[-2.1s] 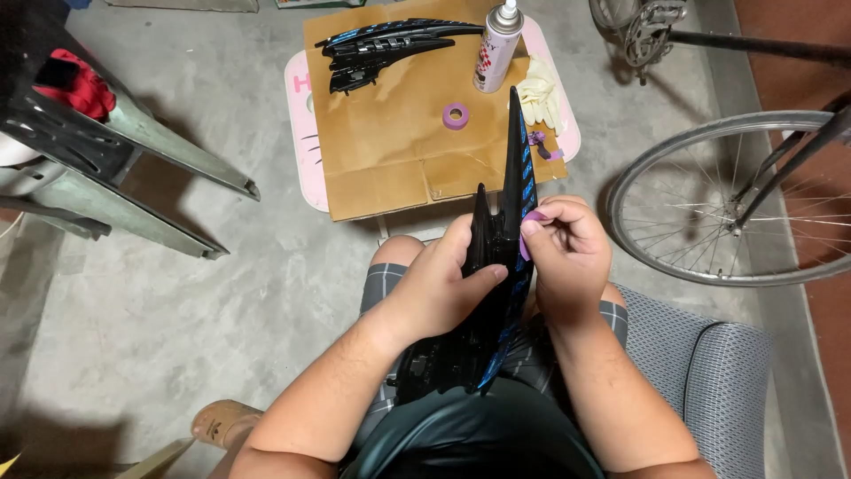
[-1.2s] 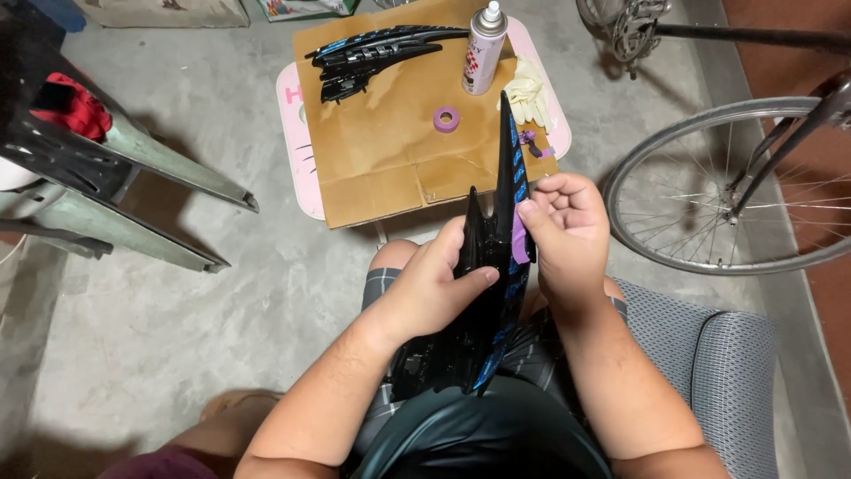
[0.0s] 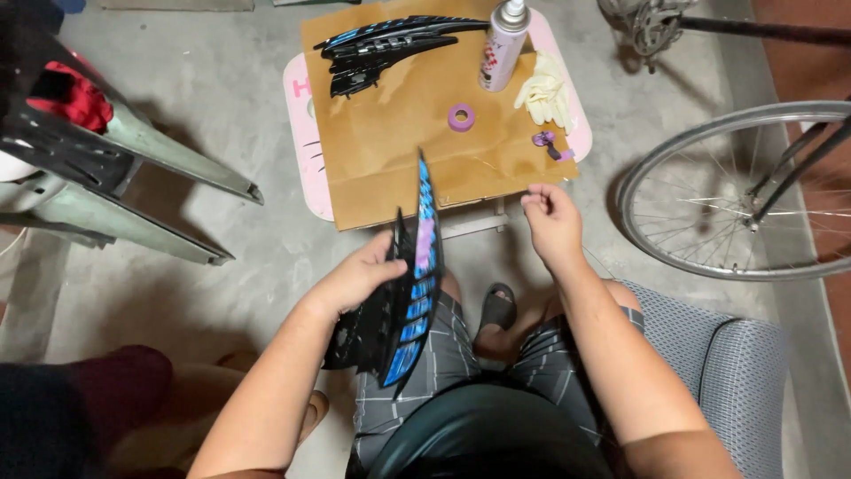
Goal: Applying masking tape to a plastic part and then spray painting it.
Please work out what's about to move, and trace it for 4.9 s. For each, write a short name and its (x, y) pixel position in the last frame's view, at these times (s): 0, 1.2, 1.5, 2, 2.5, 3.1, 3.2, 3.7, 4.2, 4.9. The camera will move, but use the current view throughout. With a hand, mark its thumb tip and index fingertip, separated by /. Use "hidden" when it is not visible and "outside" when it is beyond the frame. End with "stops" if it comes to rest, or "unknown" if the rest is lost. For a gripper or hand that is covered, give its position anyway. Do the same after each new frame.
black and blue pointed plastic part: (403, 290) (489, 321) (427, 217) (403, 166) stops
purple masking tape roll: (461, 117) (577, 222) (614, 196) (525, 186) (498, 209) (512, 230) (514, 239) (527, 274) (496, 288) (506, 289)
purple tape strip: (425, 245) (545, 314) (483, 202) (451, 152) stops
left hand: (419, 263)/(413, 230) (533, 301)/(531, 291) (472, 184)/(474, 174) (437, 139)/(438, 130) (486, 212)/(498, 187) (487, 228)/(501, 207) (493, 236)/(507, 214) (505, 266)/(521, 245) (477, 278)/(493, 255) (477, 282)/(506, 264)
right hand: (528, 203)/(532, 190) (550, 246)/(589, 173) (585, 213)/(649, 148) (506, 211)/(552, 149) (488, 243)/(521, 174) (523, 239)/(524, 226) (526, 244)/(528, 233) (532, 263)/(538, 266) (527, 273)/(530, 282) (518, 274)/(526, 279)

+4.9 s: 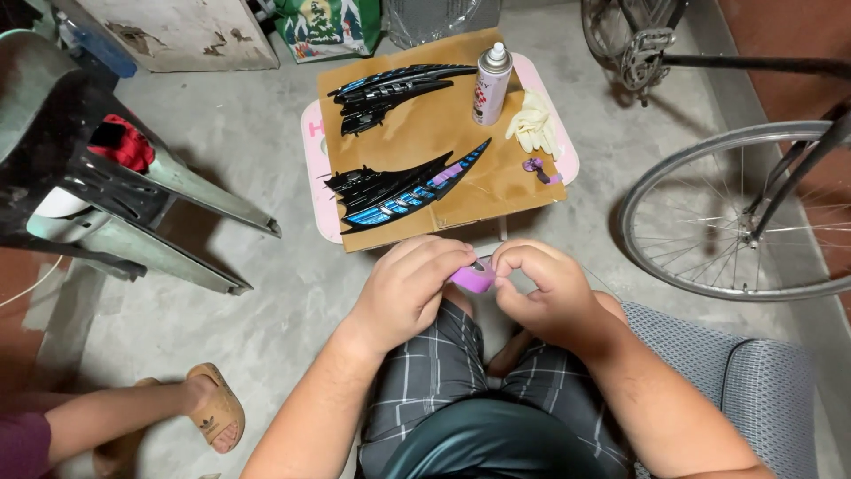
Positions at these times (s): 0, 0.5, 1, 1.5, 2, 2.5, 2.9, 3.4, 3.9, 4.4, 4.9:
purple masking tape roll: (473, 275) (475, 272) (470, 268) (451, 265) (449, 267) (470, 274) (471, 268) (461, 275) (457, 257) (435, 256) (416, 255)
purple tape strip: hidden hidden hidden hidden hidden hidden hidden (489, 259) (479, 265) (456, 269) (505, 278)
left hand: (450, 272)/(477, 257) (455, 266)/(475, 249) (450, 265)/(473, 247) (435, 262)/(449, 245) (437, 261)/(448, 243) (465, 283)/(462, 268) (480, 290)/(470, 271) (474, 279)/(454, 286) (465, 264)/(451, 261) (448, 273)/(434, 269) (432, 255)/(416, 260)
right hand: (495, 273)/(502, 276) (502, 270)/(508, 279) (494, 267)/(500, 268) (485, 262)/(487, 271) (474, 273)/(474, 260) (500, 253)/(500, 274) (497, 252)/(493, 267) (515, 244)/(508, 253) (532, 252)/(531, 248) (454, 275)/(454, 270) (476, 324)/(473, 305)

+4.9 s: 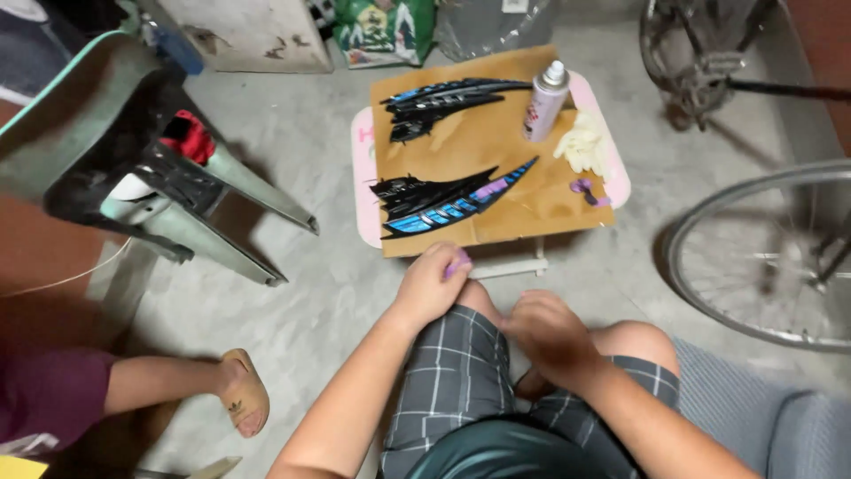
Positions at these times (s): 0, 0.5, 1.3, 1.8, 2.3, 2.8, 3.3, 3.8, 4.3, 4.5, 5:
black and blue pointed plastic part: (445, 202) (445, 202) (451, 193) (449, 193) (444, 199) (483, 236) (523, 258) (540, 288) (540, 280) (539, 279) (536, 289)
purple masking tape roll: (457, 266) (573, 205) stops
purple tape strip: (491, 189) (491, 189) (493, 186) (493, 187) (484, 181) (529, 223) (573, 255) (585, 273) (586, 273) (587, 275) (585, 280)
purple tape strip: (545, 297) (579, 307) (560, 324) (560, 316) (549, 319) (593, 288) (664, 251) (663, 257) (655, 260) (640, 260) (636, 251)
left hand: (473, 267)/(456, 271) (574, 214)/(571, 207) (461, 226)/(456, 170) (461, 226)/(456, 171) (463, 194)/(451, 172) (489, 244)/(477, 210) (516, 272)/(499, 230) (533, 288)/(527, 250) (531, 288)/(517, 246) (529, 292)/(515, 247) (528, 296)/(518, 253)
right hand: (511, 341)/(510, 322) (582, 306)/(579, 296) (562, 313)/(559, 305) (560, 313)/(560, 294) (555, 314)/(552, 308) (581, 289)/(585, 273) (671, 254)/(694, 239) (663, 256)/(685, 248) (648, 255)/(668, 256) (631, 251)/(654, 253) (627, 247)/(648, 248)

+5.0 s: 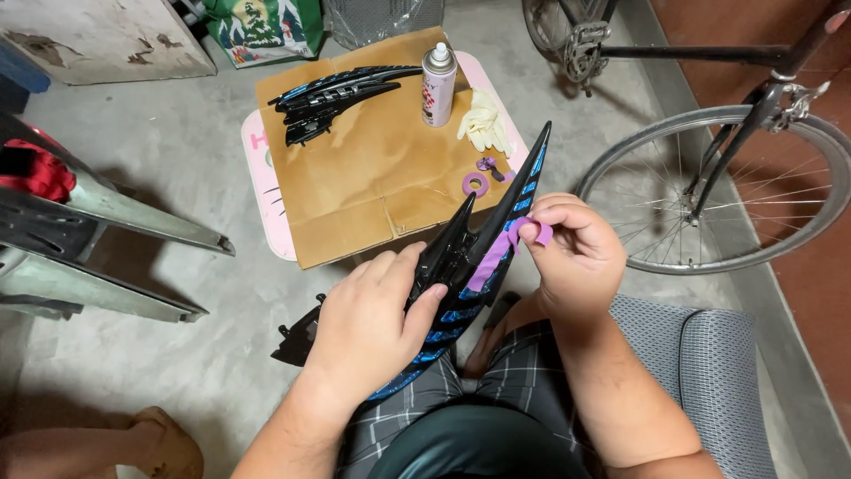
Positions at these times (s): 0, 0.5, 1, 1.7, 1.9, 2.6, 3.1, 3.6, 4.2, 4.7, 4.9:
purple tape strip: (528, 228) (523, 228) (524, 221) (518, 224) (518, 224) (514, 219) (517, 217) (520, 220) (511, 233) stops
left hand: (436, 291)/(421, 248) (439, 286)/(426, 249) (433, 284)/(414, 245) (432, 286)/(414, 248) (432, 286)/(414, 248) (436, 288)/(416, 248) (435, 289)/(417, 249) (436, 292)/(420, 254) (440, 294)/(432, 261) stops
right hand: (519, 225)/(537, 223) (517, 224)/(534, 222) (517, 222)/(535, 219) (508, 221)/(528, 216) (506, 221)/(526, 216) (499, 223)/(525, 215) (503, 224)/(532, 211) (506, 223)/(529, 212) (524, 221)/(534, 220) stops

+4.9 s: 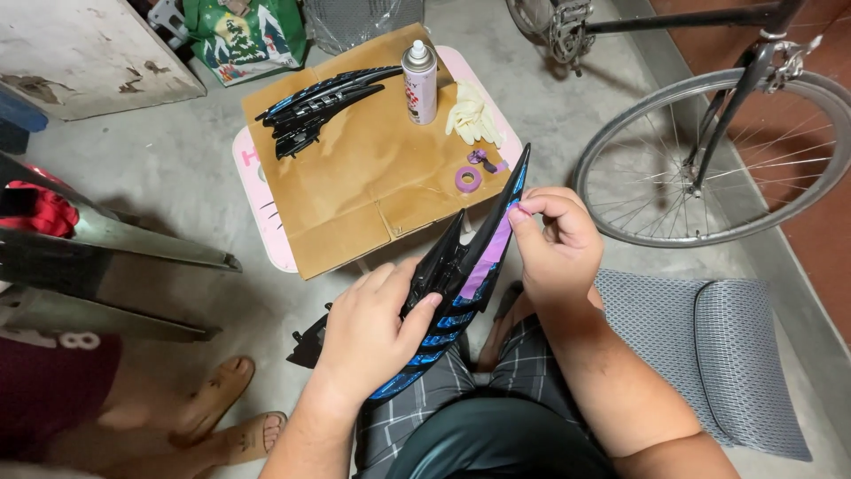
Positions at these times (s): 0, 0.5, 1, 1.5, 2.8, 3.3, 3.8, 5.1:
black and blue pointed plastic part: (439, 290) (440, 290) (442, 297) (442, 293) (434, 291) (378, 261) (352, 203) (350, 207)
purple masking tape roll: (468, 178) (468, 178) (468, 178) (468, 178) (468, 178) (468, 178) (468, 178) (472, 225)
purple tape strip: (479, 271) (479, 275) (478, 280) (480, 278) (468, 273) (407, 220) (381, 176) (388, 173)
purple tape strip: (504, 226) (506, 229) (505, 232) (508, 230) (493, 219) (417, 181) (394, 151) (402, 151)
left hand: (436, 296)/(422, 262) (434, 299)/(422, 265) (433, 301)/(434, 272) (435, 302)/(427, 269) (429, 292)/(422, 263) (387, 239)/(373, 228) (360, 192)/(351, 184) (475, 237)/(472, 227)
right hand: (516, 207)/(523, 209) (519, 210)/(524, 214) (519, 213)/(526, 212) (520, 212)/(526, 213) (469, 242)/(517, 185) (504, 228)/(518, 201) (501, 263)/(502, 254) (483, 236)/(489, 213)

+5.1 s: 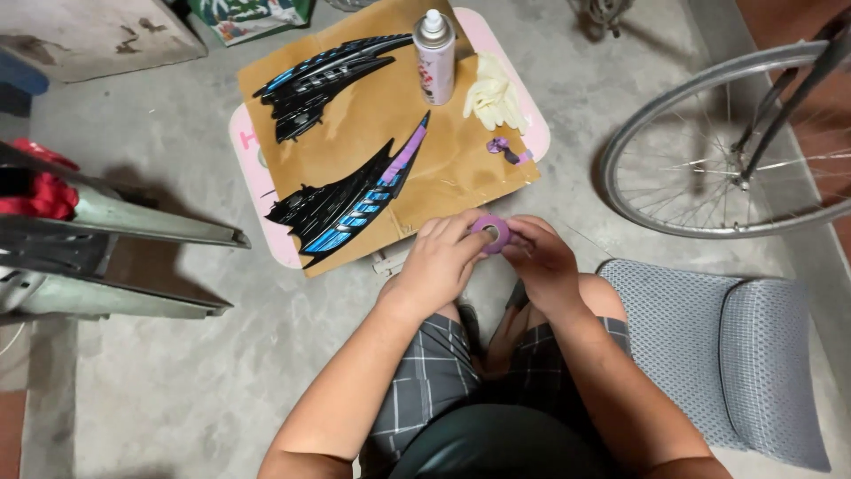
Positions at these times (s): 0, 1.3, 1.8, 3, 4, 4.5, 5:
black and blue pointed plastic part: (356, 200) (356, 200) (356, 200) (359, 198) (355, 189) (393, 298) (411, 334)
purple masking tape roll: (489, 234) (452, 281) (460, 247) (471, 186) stops
purple tape strip: (396, 168) (396, 168) (396, 168) (394, 168) (377, 152) (417, 281) (445, 321)
purple tape strip: (414, 142) (414, 142) (414, 142) (410, 142) (388, 111) (436, 227) (471, 270)
purple tape strip: hidden hidden hidden (509, 280) (515, 292) (621, 386) (605, 365)
left hand: (493, 253)/(490, 240) (461, 300)/(443, 297) (471, 258)/(455, 255) (360, 192)/(350, 177) (347, 190)/(338, 165) (371, 307)/(361, 268) (390, 334)/(381, 294)
right hand: (501, 246)/(509, 219) (477, 291)/(475, 289) (497, 329)/(479, 334) (508, 279)/(509, 268) (517, 278)/(520, 275) (627, 372)/(626, 368) (604, 341)/(651, 320)

